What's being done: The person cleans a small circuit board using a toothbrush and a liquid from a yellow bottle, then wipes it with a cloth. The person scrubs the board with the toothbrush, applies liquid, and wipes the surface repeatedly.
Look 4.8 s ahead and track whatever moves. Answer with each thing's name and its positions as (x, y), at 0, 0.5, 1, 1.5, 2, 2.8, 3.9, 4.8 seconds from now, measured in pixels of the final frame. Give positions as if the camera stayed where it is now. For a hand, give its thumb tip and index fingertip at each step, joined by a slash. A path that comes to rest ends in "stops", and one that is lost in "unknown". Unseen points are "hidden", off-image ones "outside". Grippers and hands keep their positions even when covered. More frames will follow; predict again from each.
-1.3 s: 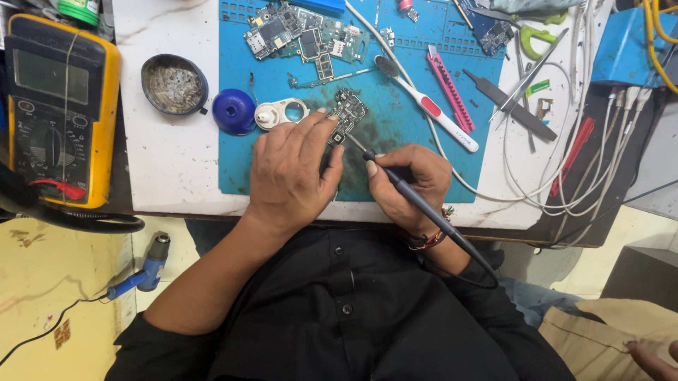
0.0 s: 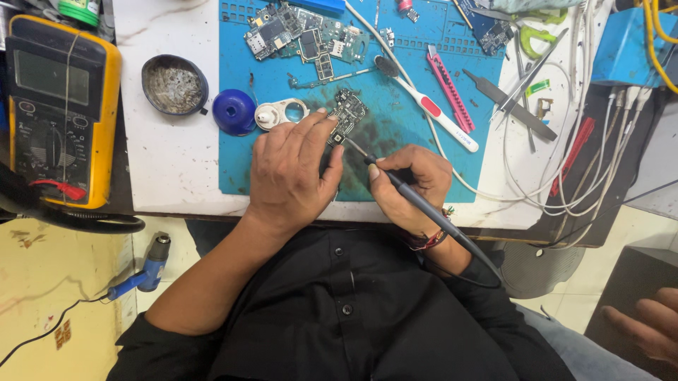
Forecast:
grey soldering iron: (408, 193) (408, 193) (408, 194) (409, 194) (408, 195) (410, 190) (411, 188) (441, 127)
right hand: (375, 166)/(383, 165) (376, 166)/(384, 167) (375, 168)/(383, 166) (375, 168)/(384, 167) (375, 169)/(383, 168) (382, 161)/(389, 162) (382, 158)/(390, 160) (403, 112)/(430, 82)

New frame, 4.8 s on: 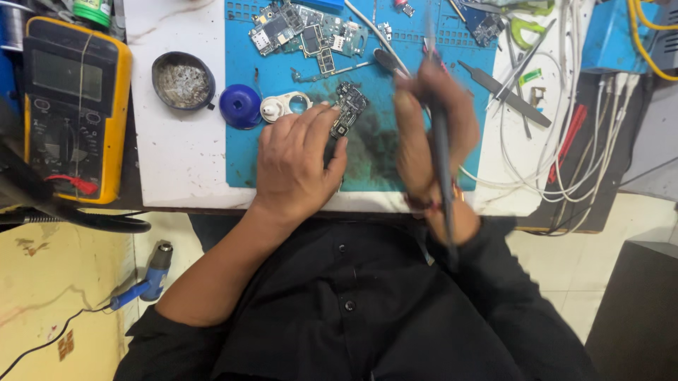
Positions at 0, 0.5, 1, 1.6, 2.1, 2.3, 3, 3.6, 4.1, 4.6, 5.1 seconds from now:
grey soldering iron: (438, 111) (442, 76) (446, 37) (427, 177) (423, 177) (422, 176) (420, 183) (416, 183) (416, 183) (419, 185) (407, 221)
small dark circuit board: (346, 109) (341, 131) (344, 116) (357, 119) (356, 126) (355, 124) (353, 123) (352, 124) (352, 123) (354, 125) (327, 187)
left hand: (341, 143)/(334, 111) (343, 166)/(332, 137) (341, 157)/(331, 125) (358, 160)/(350, 101) (362, 151)/(345, 100) (361, 152)/(342, 101) (358, 150)/(342, 100) (357, 150)/(342, 102) (356, 150)/(342, 104) (357, 151)/(344, 104) (332, 202)/(316, 165)

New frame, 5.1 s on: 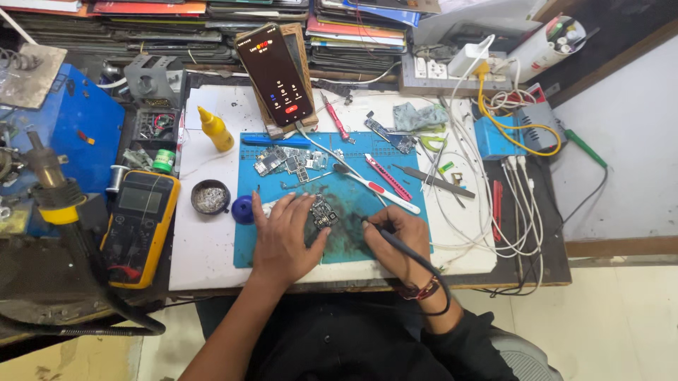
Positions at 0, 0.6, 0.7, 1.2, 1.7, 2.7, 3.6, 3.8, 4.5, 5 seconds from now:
grey soldering iron: (396, 243) (414, 208) (419, 194) (401, 200) stops
small dark circuit board: (322, 213) (325, 166) (330, 153) (334, 146) stops
left hand: (326, 227)/(311, 192) (323, 187)/(317, 148) (329, 175)/(323, 135) (336, 174)/(328, 129) stops
right hand: (366, 218)/(373, 219) (382, 186)/(386, 190) (384, 174)/(389, 176) (373, 177)/(384, 174) stops

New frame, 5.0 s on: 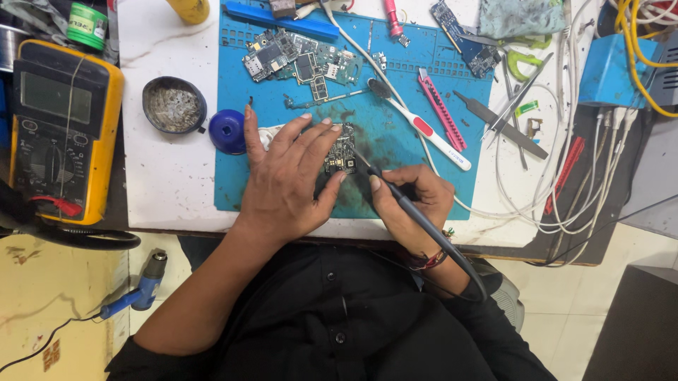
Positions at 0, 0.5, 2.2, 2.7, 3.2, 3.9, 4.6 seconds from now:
small dark circuit board: (340, 148) (343, 147) (324, 162) stops
white and red toothbrush: (421, 125) (421, 125) hidden hidden hidden (417, 130) (416, 161)
yellow squeeze bottle: (189, 8) (189, 8) (189, 8) (189, 8) (189, 8) (218, 73) (274, 130)
left hand: (341, 176)/(336, 128) (333, 171)/(338, 128) (259, 283)/(300, 244) (102, 252)/(19, 248) (221, 155)/(190, 129) (252, 105)/(223, 79) (261, 132)/(272, 114)

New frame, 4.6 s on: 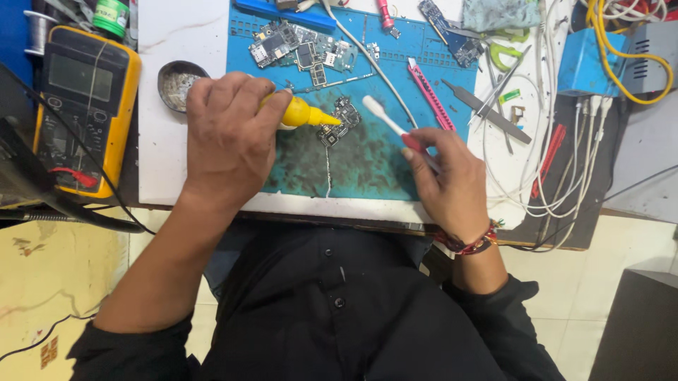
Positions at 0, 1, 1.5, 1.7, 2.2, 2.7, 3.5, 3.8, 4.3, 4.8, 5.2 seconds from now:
small dark circuit board: (338, 122) (338, 122) (338, 122) (338, 122) (338, 122) (324, 113) (335, 123) (338, 132) (339, 130) (335, 130) (339, 134)
white and red toothbrush: (411, 142) (375, 156) (374, 162) (365, 157) (359, 142) (359, 140) (388, 136) (406, 141) (385, 147) (356, 155) (358, 159)
yellow squeeze bottle: (284, 111) (243, 91) (183, 32) (180, 30) (233, 63) stops
left hand: (273, 113)/(283, 96) (258, 107)/(236, 75) (210, 51)/(173, 18) (210, 49)/(171, 17) (305, 144)/(278, 114) (328, 144)/(314, 110) (328, 145)/(323, 115) (333, 154)/(328, 115) (336, 155)/(328, 111) (342, 169)/(329, 115) (347, 177)/(332, 115)
right hand: (409, 151)/(415, 135) (384, 182)/(367, 154) (383, 183)/(364, 155) (378, 184)/(362, 152) (374, 172)/(361, 147) (375, 169)/(361, 140) (391, 144)/(389, 131) (400, 150)/(395, 139) (391, 162)/(369, 150) (369, 165)/(350, 153) (363, 174)/(344, 162)

